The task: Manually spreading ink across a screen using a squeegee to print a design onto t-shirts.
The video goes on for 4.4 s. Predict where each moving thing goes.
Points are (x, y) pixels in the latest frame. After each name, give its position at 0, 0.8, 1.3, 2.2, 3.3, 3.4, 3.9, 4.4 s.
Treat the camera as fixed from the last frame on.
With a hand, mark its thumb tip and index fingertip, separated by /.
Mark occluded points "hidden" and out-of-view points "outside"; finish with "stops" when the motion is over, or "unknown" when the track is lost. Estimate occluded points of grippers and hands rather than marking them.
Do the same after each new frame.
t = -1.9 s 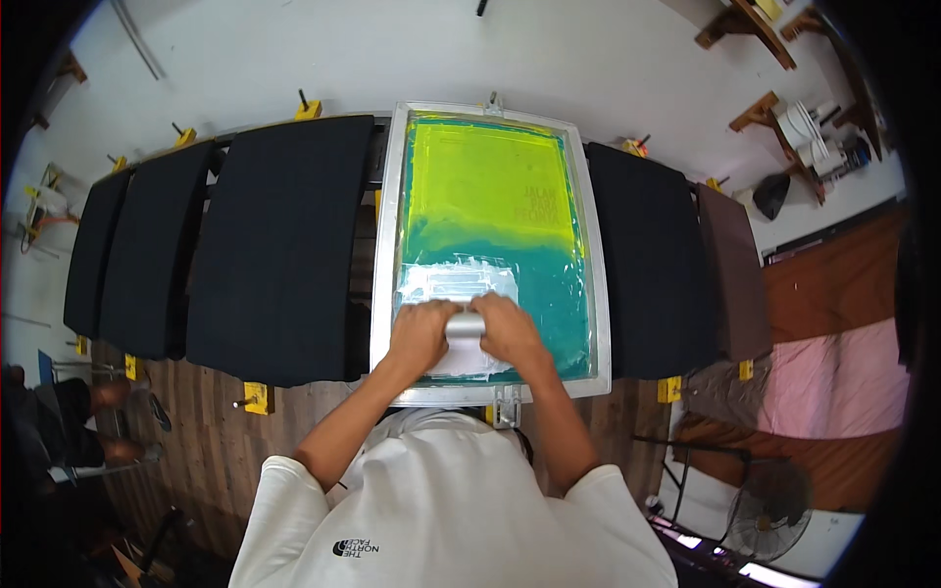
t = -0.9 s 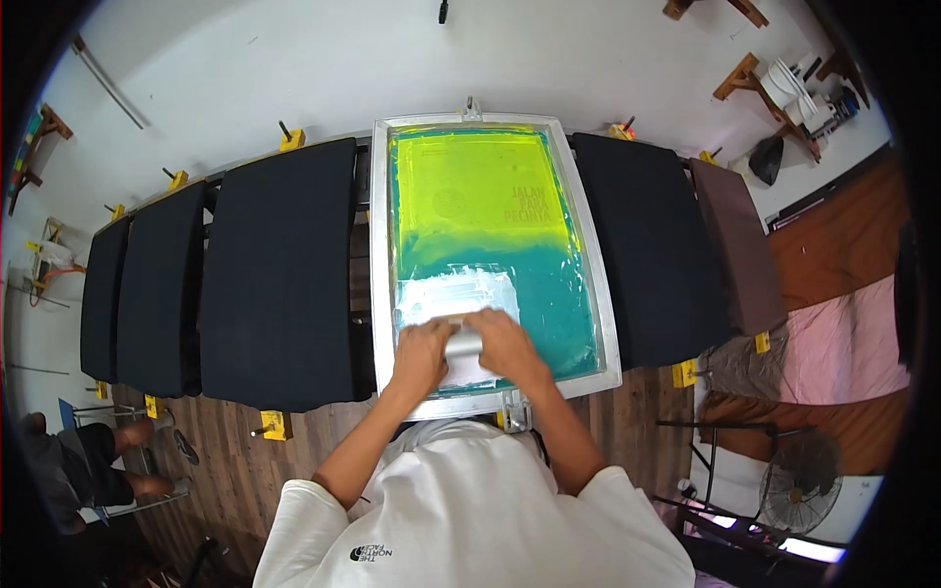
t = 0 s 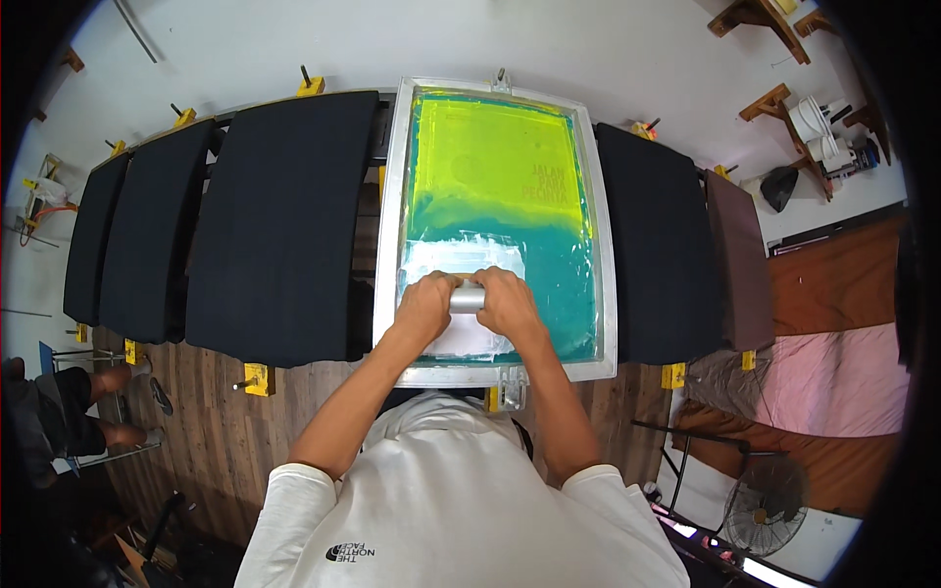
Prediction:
aluminum-handled squeegee with yellow blade: (468, 295) (459, 297) (459, 321) (457, 282) (463, 318) (467, 348) (464, 313) (467, 333)
left hand: (437, 306)/(454, 287) (434, 301)/(455, 282) (434, 332)/(453, 310) (431, 292)/(452, 270) (435, 331)/(453, 307) (438, 363)/(458, 336) (434, 327)/(459, 299) (433, 351)/(457, 322)
right hand: (485, 307)/(477, 287) (480, 303)/(472, 288) (478, 324)/(472, 314) (477, 289)/(473, 276) (486, 338)/(474, 308) (489, 367)/(477, 336) (487, 330)/(474, 301) (486, 347)/(476, 319)

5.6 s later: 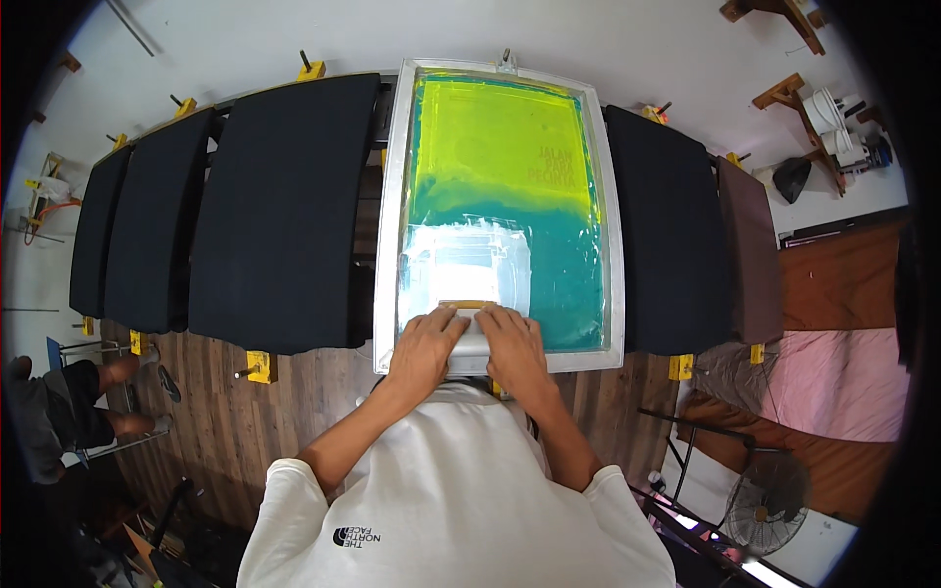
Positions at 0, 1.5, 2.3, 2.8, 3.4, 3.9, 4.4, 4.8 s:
aluminum-handled squeegee with yellow blade: (469, 329) (472, 346) (475, 291) (458, 296) (474, 309) (481, 272) (461, 305) (474, 316)
left hand: (437, 356)/(460, 323) (445, 366)/(463, 336) (445, 318)/(469, 283) (445, 321)/(456, 291) (466, 335)/(477, 304) (453, 274)/(472, 261) (431, 327)/(447, 291) (465, 344)/(455, 325)
right hand: (497, 356)/(480, 322) (494, 364)/(482, 335) (481, 308)/(482, 285) (477, 327)/(470, 295) (497, 346)/(485, 309) (498, 284)/(490, 262) (481, 306)/(463, 291) (501, 302)/(480, 302)

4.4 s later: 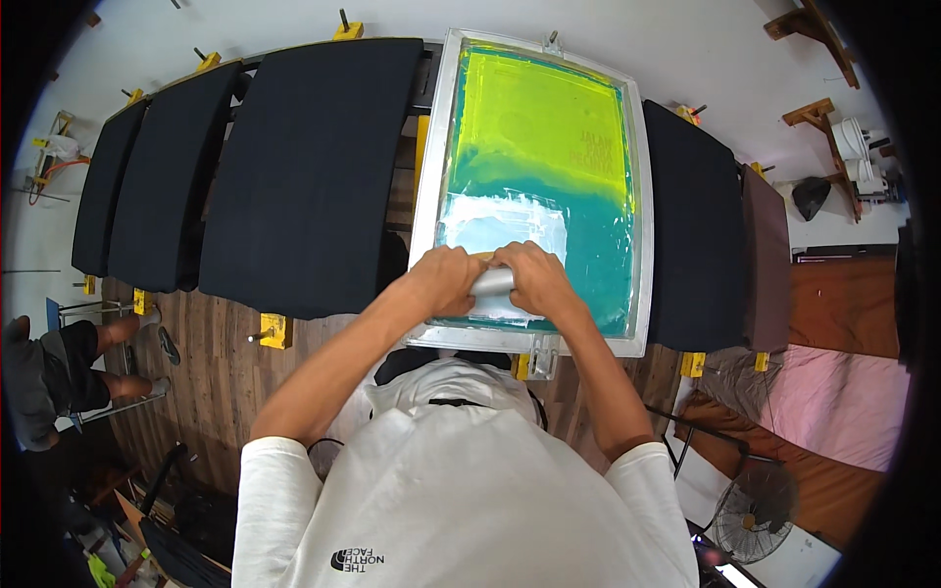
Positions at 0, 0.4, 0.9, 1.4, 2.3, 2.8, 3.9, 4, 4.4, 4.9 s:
aluminum-handled squeegee with yellow blade: (494, 279) (507, 291) (500, 262) (489, 263) (516, 236) (524, 305) (522, 300) (520, 285) (498, 228) (502, 300)
left hand: (462, 299)/(481, 264) (498, 319)/(488, 300) (467, 284)/(498, 252) (465, 287)/(480, 253) (490, 242)/(508, 222) (490, 301)/(511, 287) (502, 320)/(529, 287) (490, 303)/(528, 271) (468, 236)/(489, 218) (472, 307)/(488, 292)
right hand: (515, 282)/(498, 265) (535, 280)/(514, 278) (507, 288)/(503, 262) (514, 286)/(490, 258) (535, 245)/(518, 226) (533, 319)/(527, 292) (546, 327)/(529, 293) (547, 312)/(529, 277) (523, 243)/(509, 227) (530, 315)/(513, 301)

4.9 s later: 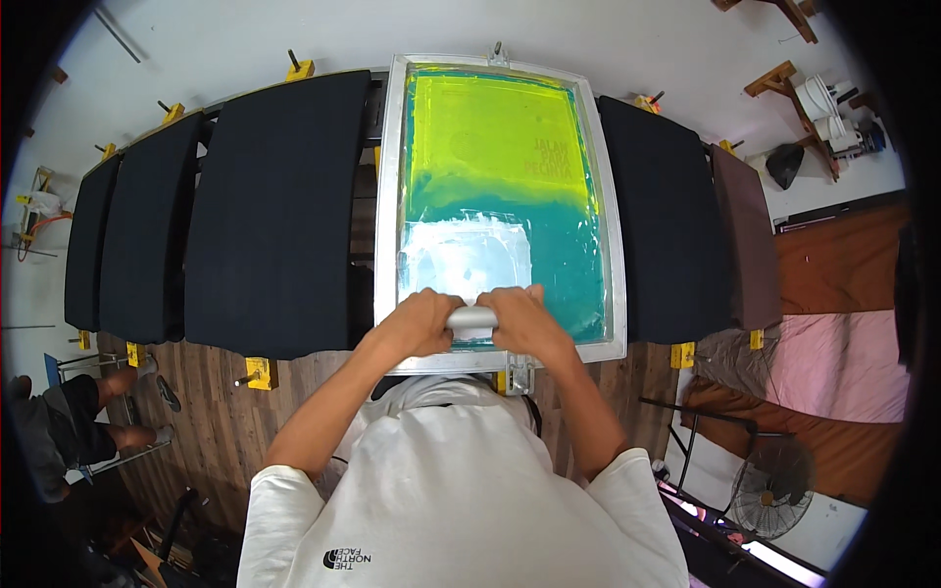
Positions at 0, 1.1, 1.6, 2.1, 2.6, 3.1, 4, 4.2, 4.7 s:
aluminum-handled squeegee with yellow blade: (472, 319) (465, 283) (480, 290) (473, 279) (465, 312) (470, 253) (479, 270) (470, 251) (473, 279)
left hand: (442, 329)/(458, 313) (435, 291)/(452, 269) (453, 306)/(471, 276) (455, 291)/(484, 256) (424, 336)/(450, 306) (446, 268)/(465, 241) (448, 285)/(467, 260) (438, 264)/(456, 237) (449, 289)/(459, 273)
right hand: (502, 330)/(484, 318) (492, 289)/(477, 270) (513, 304)/(498, 287) (497, 299)/(492, 283) (463, 321)/(469, 312) (493, 270)/(472, 251) (511, 287)/(488, 262) (500, 262)/(483, 244) (493, 287)/(479, 265)

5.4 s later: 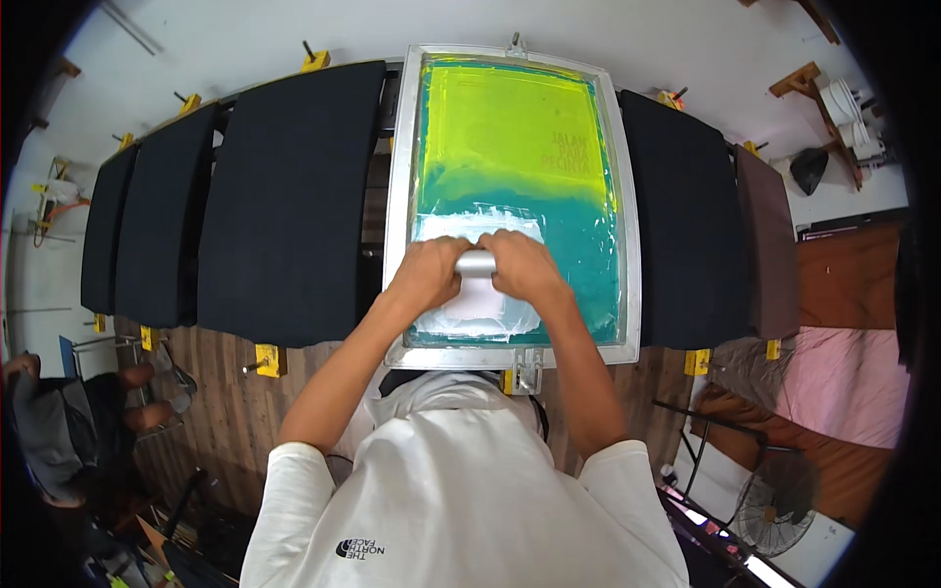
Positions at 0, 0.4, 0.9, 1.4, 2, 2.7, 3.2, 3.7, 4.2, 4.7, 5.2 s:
aluminum-handled squeegee with yellow blade: (475, 263) (472, 351) (476, 310) (481, 263) (481, 288) (479, 305) (477, 340) (476, 276) (474, 285) (473, 276) (475, 284)
left hand: (451, 272)/(471, 250) (443, 378)/(470, 336) (451, 331)/(473, 303) (455, 268)/(470, 254) (453, 295)/(476, 276) (449, 310)/(472, 283) (444, 356)/(467, 328) (447, 293)/(469, 261) (443, 303)/(468, 272) stops
right hand: (501, 269)/(485, 252) (498, 372)/(483, 345) (501, 326)/(485, 302) (503, 269)/(490, 252) (509, 295)/(491, 275) (507, 308)/(483, 285) (502, 361)/(485, 331) (498, 302)/(483, 267) (502, 307)/(483, 272) unknown

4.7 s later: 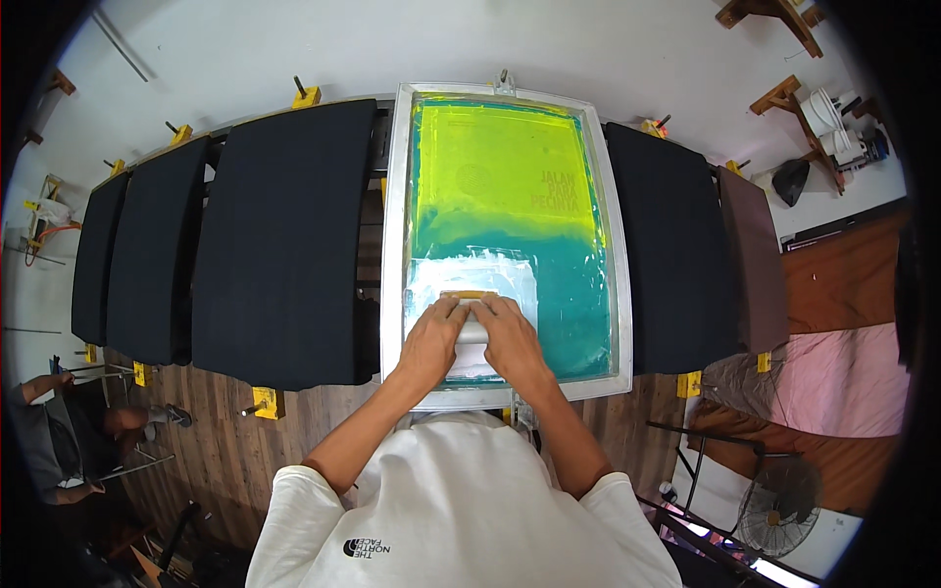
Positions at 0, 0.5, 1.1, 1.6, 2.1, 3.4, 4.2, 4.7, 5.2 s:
aluminum-handled squeegee with yellow blade: (470, 318) (472, 325) (472, 332) (473, 344) (477, 351) (478, 375) (479, 386) (475, 316) (477, 313)
left hand: (442, 336)/(465, 306) (443, 343)/(466, 312) (442, 353)/(466, 321) (442, 362)/(466, 329) (443, 371)/(468, 336) (445, 392)/(470, 358) (448, 399)/(471, 370) (446, 323)/(469, 295) (449, 321)/(472, 297)

